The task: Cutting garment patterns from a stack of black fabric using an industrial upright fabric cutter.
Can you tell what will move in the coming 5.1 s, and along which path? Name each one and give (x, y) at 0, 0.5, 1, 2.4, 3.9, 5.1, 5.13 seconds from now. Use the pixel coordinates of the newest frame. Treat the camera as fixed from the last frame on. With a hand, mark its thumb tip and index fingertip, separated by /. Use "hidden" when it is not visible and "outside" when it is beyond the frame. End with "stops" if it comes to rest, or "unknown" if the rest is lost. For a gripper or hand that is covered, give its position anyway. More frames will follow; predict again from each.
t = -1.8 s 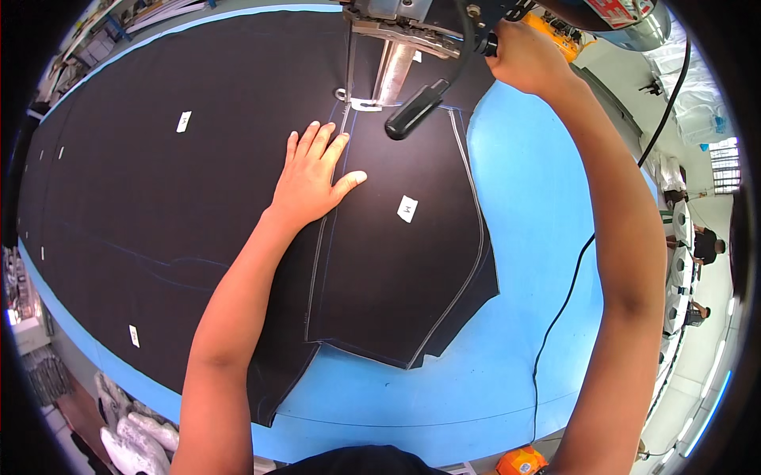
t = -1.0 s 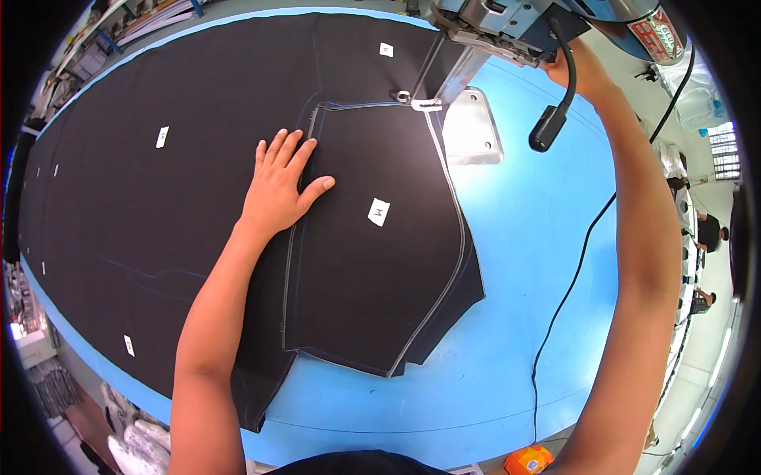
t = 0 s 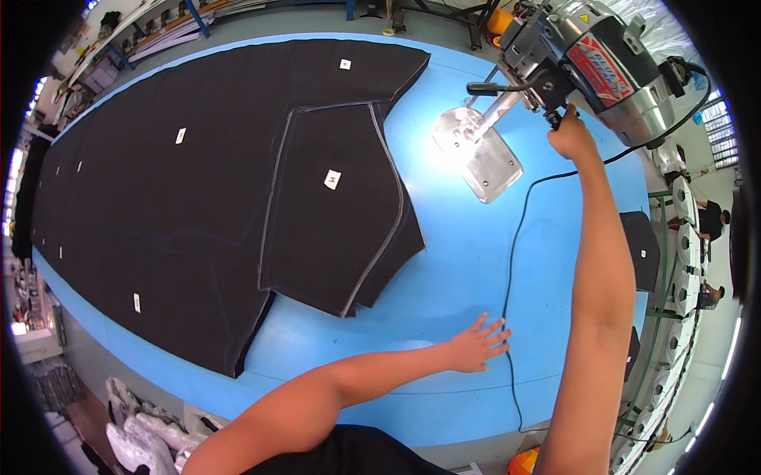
upright fabric cutting machine: (565, 77) (580, 93) (596, 164) (551, 357) (521, 421) (522, 433) (522, 436)
black power cord: (509, 285) (486, 310) (472, 365) (512, 441) stops
left hand: (486, 368)/(507, 345) (469, 387)/(473, 385) (423, 439)/(424, 435) (268, 393)/(268, 391) (319, 285)/(326, 289) (439, 316)/(429, 296) (439, 319)/(429, 297)
right hand: (558, 132)/(576, 103) (556, 155)/(588, 130) (551, 232)/(584, 217) (512, 400)/(527, 379) (461, 432)/(478, 429) (496, 436)/(509, 432) (496, 438)/(509, 434)

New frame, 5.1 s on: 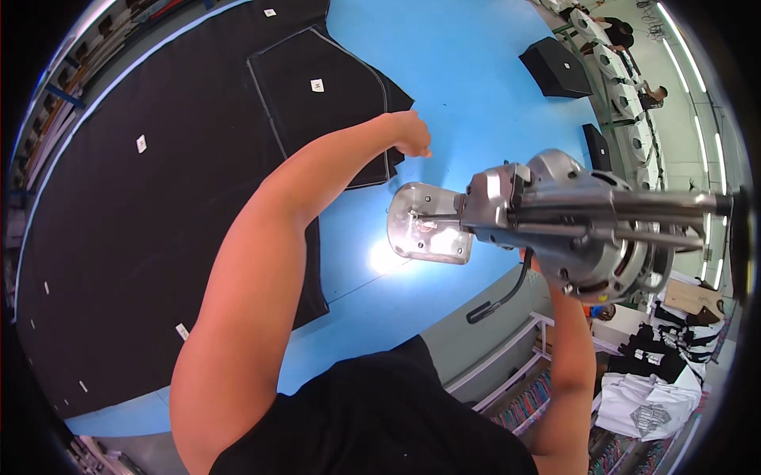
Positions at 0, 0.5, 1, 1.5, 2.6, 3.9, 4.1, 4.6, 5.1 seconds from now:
upright fabric cutting machine: (547, 223) (559, 245) (556, 241) (554, 230) (536, 244) (529, 237) (527, 235) (530, 231) (530, 229)
left hand: (426, 156)/(409, 147) (421, 166)/(410, 156) (434, 162)/(418, 154) (430, 142)/(426, 135) (365, 203)/(380, 176) (369, 205)/(386, 173) stops
right hand: (528, 233)/(537, 228) (537, 250)/(543, 244) (535, 256)/(542, 249) (503, 260)/(513, 249) (428, 269)/(451, 268) (432, 252)/(469, 232) (437, 240)/(460, 235) (436, 237)/(472, 226) (437, 235)/(470, 224)

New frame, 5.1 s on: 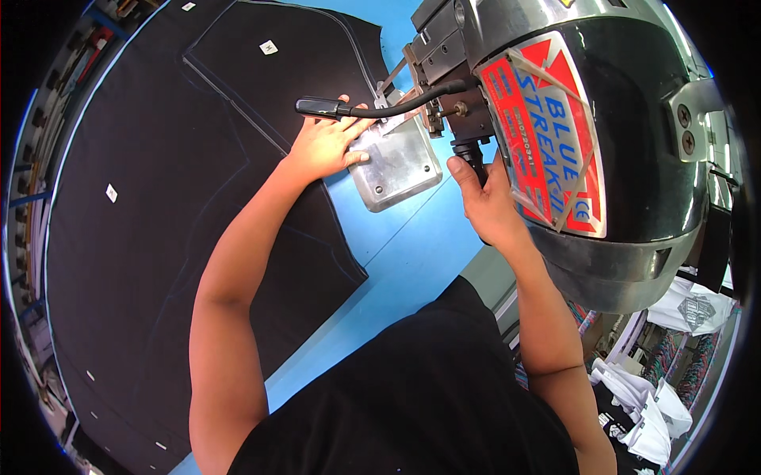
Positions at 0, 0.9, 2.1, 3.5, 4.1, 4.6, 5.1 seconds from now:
upright fabric cutting machine: (547, 128) (551, 130) (547, 108) (539, 81) (533, 69) (532, 64) (530, 56)
left hand: (367, 158)/(372, 116) (370, 162)/(373, 110) (370, 150)/(369, 101) (366, 140)/(365, 91) (367, 140)/(365, 90) (360, 126)/(359, 79) (362, 127)/(360, 79)
right hand: (448, 160)/(478, 139) (453, 156)/(471, 143) (452, 139)/(476, 119) (446, 121)/(459, 107) (439, 106)/(460, 104) (440, 105)/(476, 85) (433, 94)/(474, 83)

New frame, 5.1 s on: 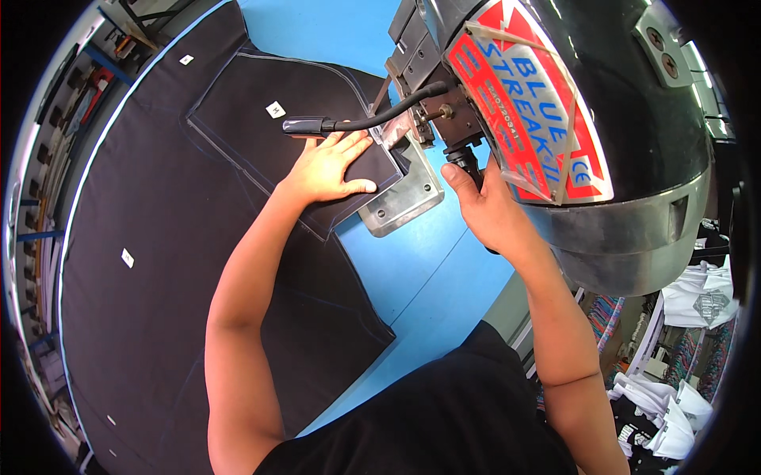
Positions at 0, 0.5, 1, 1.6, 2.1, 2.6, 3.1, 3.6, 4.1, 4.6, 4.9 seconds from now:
upright fabric cutting machine: (537, 109) (540, 109) (538, 102) (531, 93) (529, 81) (522, 73) (519, 64) (513, 51) (509, 44) (508, 40) (505, 35)
left hand: (374, 190)/(367, 138) (364, 181)/(363, 129) (365, 180)/(363, 128) (362, 175)/(360, 123) (360, 173)/(359, 121) (360, 165)/(357, 115) (356, 154)/(352, 105) (353, 142)/(346, 95) (352, 135)/(343, 90) unknown
right hand: (445, 165)/(482, 140) (445, 163)/(479, 148) (439, 155)/(475, 133) (431, 145)/(474, 129) (423, 136)/(460, 116) (424, 128)/(459, 106) (419, 118)/(451, 102) (409, 107)/(439, 93) (409, 105)/(438, 89) (411, 103)/(441, 89) (408, 97)/(438, 80)

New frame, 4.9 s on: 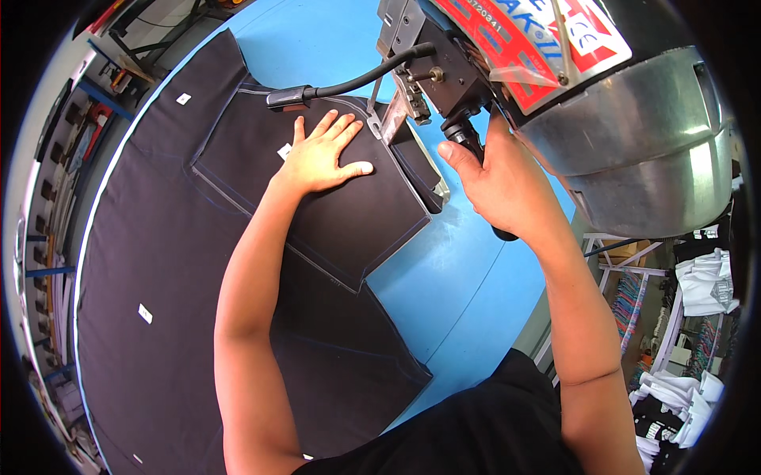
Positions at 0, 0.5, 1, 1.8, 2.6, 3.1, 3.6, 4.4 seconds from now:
upright fabric cutting machine: (537, 65) (533, 60) (534, 55) (530, 50) (519, 39) (513, 32) (506, 27) (501, 22)
right hand: (440, 142)/(467, 118) (437, 142)/(463, 123) (438, 137)/(461, 120) (437, 132)/(462, 109) (432, 120)/(456, 105) (430, 117)/(450, 99) (430, 112)/(449, 83) (434, 111)/(445, 77)

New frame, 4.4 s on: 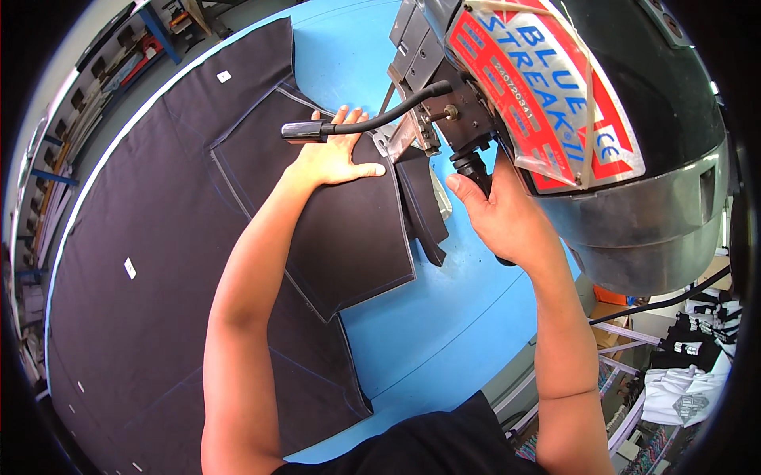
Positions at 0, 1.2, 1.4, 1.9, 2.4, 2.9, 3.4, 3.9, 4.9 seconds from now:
upright fabric cutting machine: (547, 109) (545, 104) (545, 102) (540, 97) (534, 91) (531, 85) (525, 78) (520, 72) (513, 61)
right hand: (451, 181)/(474, 147) (458, 185)/(474, 137) (458, 185)/(474, 136) (456, 183)/(469, 129) (454, 175)/(467, 120) (454, 164)/(464, 113) (453, 158)/(461, 108) (453, 151)/(460, 103) (449, 138)/(455, 95)

